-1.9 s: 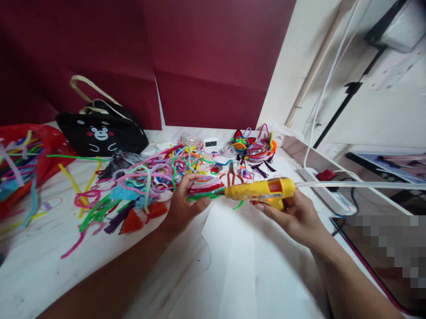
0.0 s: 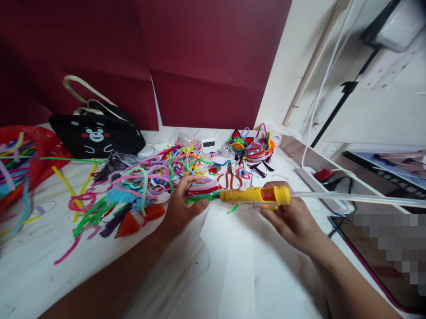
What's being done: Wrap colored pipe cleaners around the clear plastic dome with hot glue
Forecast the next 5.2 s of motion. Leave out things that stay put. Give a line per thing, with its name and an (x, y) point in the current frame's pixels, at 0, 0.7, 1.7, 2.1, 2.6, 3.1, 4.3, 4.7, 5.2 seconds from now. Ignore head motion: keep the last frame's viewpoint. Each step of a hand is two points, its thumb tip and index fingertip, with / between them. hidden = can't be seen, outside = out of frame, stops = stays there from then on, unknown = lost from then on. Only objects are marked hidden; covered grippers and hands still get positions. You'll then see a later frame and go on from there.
left hand: (210, 199)/(201, 181) (208, 197)/(200, 180) (205, 196)/(196, 178) (205, 198)/(197, 178) (204, 197)/(196, 178) stops

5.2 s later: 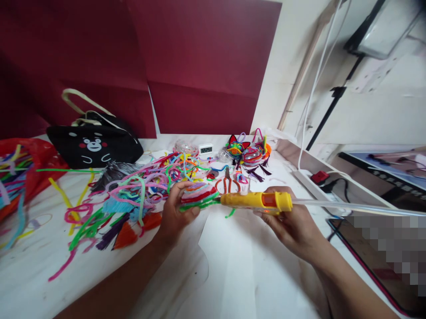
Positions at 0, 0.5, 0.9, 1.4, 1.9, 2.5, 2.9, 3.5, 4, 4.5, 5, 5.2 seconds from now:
yellow hot glue gun: (258, 201) (254, 207) (255, 207) (254, 206) (251, 210) (257, 204) (258, 200) (260, 187) (235, 225) (233, 230) stops
clear plastic dome wrapped in pipe cleaners: (198, 197) (201, 196) (200, 196) (200, 195) (201, 196) (199, 196) (198, 194) (189, 186) (188, 185) (198, 195) stops
left hand: (200, 206)/(191, 185) (205, 207)/(195, 186) (204, 207)/(195, 186) (202, 207)/(194, 186) (204, 207)/(195, 186) (200, 205)/(193, 185) (198, 204)/(191, 184) (188, 196)/(181, 180) (187, 197)/(179, 177) (200, 205)/(190, 183) stops
right hand: (261, 214)/(260, 210) (258, 216)/(257, 213) (260, 215)/(258, 211) (258, 215)/(257, 211) (257, 218)/(255, 212) (261, 212)/(260, 206) (263, 209)/(261, 205) (259, 202)/(262, 193) (239, 244)/(246, 238) (220, 206)/(221, 202) (219, 196)/(222, 202) (220, 195)/(222, 200)

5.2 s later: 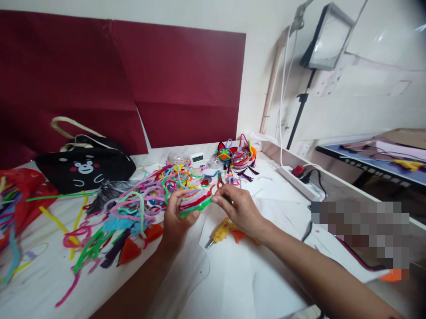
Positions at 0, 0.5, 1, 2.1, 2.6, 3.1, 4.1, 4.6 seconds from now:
clear plastic dome wrapped in pipe cleaners: (195, 201) (198, 201) (200, 203) (201, 204) (203, 205) (203, 205) (204, 205) (208, 194)
left hand: (198, 209)/(188, 193) (197, 211)/(188, 193) (196, 213)/(190, 192) (192, 213)/(191, 193) (188, 211)/(193, 191) (185, 208)/(199, 191) (189, 206)/(199, 192) (194, 200)/(195, 190)
right hand: (213, 198)/(215, 202) (216, 198)/(218, 202) (219, 199)/(222, 204) (219, 206)/(223, 204) (221, 207)/(225, 202) (219, 208)/(222, 207) (222, 204)/(218, 203) (224, 198)/(224, 193)

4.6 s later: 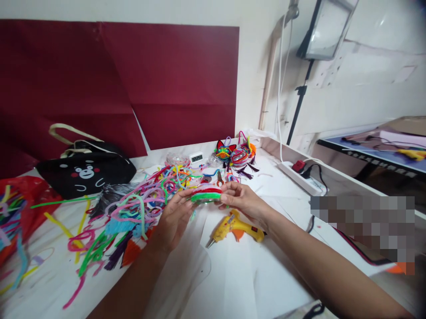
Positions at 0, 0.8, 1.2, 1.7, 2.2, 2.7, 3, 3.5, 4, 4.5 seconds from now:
clear plastic dome wrapped in pipe cleaners: (206, 195) (202, 200) (200, 200) (198, 199) (199, 198) (200, 198) (201, 199) stops
left hand: (192, 201)/(192, 191) (208, 209)/(195, 193) (203, 206)/(191, 191) (199, 205)/(188, 190) (200, 203)/(190, 191) (202, 204)/(191, 191) (204, 206)/(197, 192) stops
right hand: (220, 198)/(221, 193) (209, 213)/(219, 197) (209, 212)/(216, 198) (209, 210)/(214, 212) (211, 210)/(217, 211) (211, 209)/(217, 209) (212, 208)/(218, 208) (213, 209)/(220, 202) (214, 208)/(220, 198) (215, 209)/(221, 198)

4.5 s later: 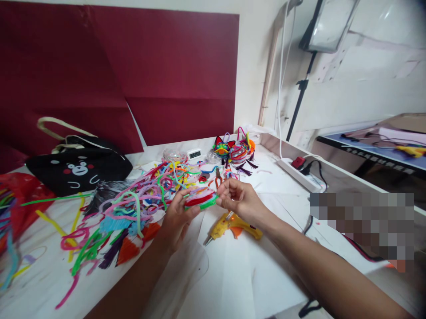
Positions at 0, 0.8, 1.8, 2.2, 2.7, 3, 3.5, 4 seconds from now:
left hand: (200, 205)/(194, 190) (200, 207)/(194, 190) (201, 208)/(193, 191) (198, 208)/(194, 190) (195, 205)/(196, 190) (198, 201)/(198, 189) (209, 209)/(198, 194) (207, 207)/(194, 193)
right hand: (212, 206)/(219, 196) (214, 208)/(223, 195) (215, 207)/(225, 194) (215, 207)/(223, 191) (216, 203)/(213, 187) (215, 205)/(218, 185) (210, 210)/(215, 187) (212, 205)/(218, 205)

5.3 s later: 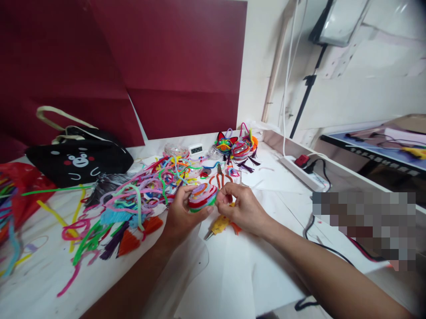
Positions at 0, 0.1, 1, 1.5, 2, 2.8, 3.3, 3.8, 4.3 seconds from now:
yellow hot glue gun: (226, 222) (226, 222) (226, 222) (226, 222) (226, 222) (231, 222) (229, 200) (238, 200) (231, 208)
clear plastic dome wrapped in pipe cleaners: (202, 197) (202, 197) (207, 197) (208, 197) (204, 197) (194, 190) (188, 187) (189, 188) (190, 190)
left hand: (211, 207)/(197, 188) (212, 207)/(198, 188) (212, 208)/(202, 191) (210, 208)/(204, 193) (208, 206)/(200, 191) (199, 199)/(189, 188) (192, 194)/(182, 184) (192, 193)/(183, 185) (195, 195)/(186, 187)
right hand: (222, 204)/(220, 207) (222, 206)/(220, 208) (217, 207)/(222, 188) (217, 205)/(220, 190) (215, 209)/(218, 190) (246, 233)/(244, 226) (246, 211)/(242, 209) (233, 212)/(238, 206) (232, 218)/(229, 210)

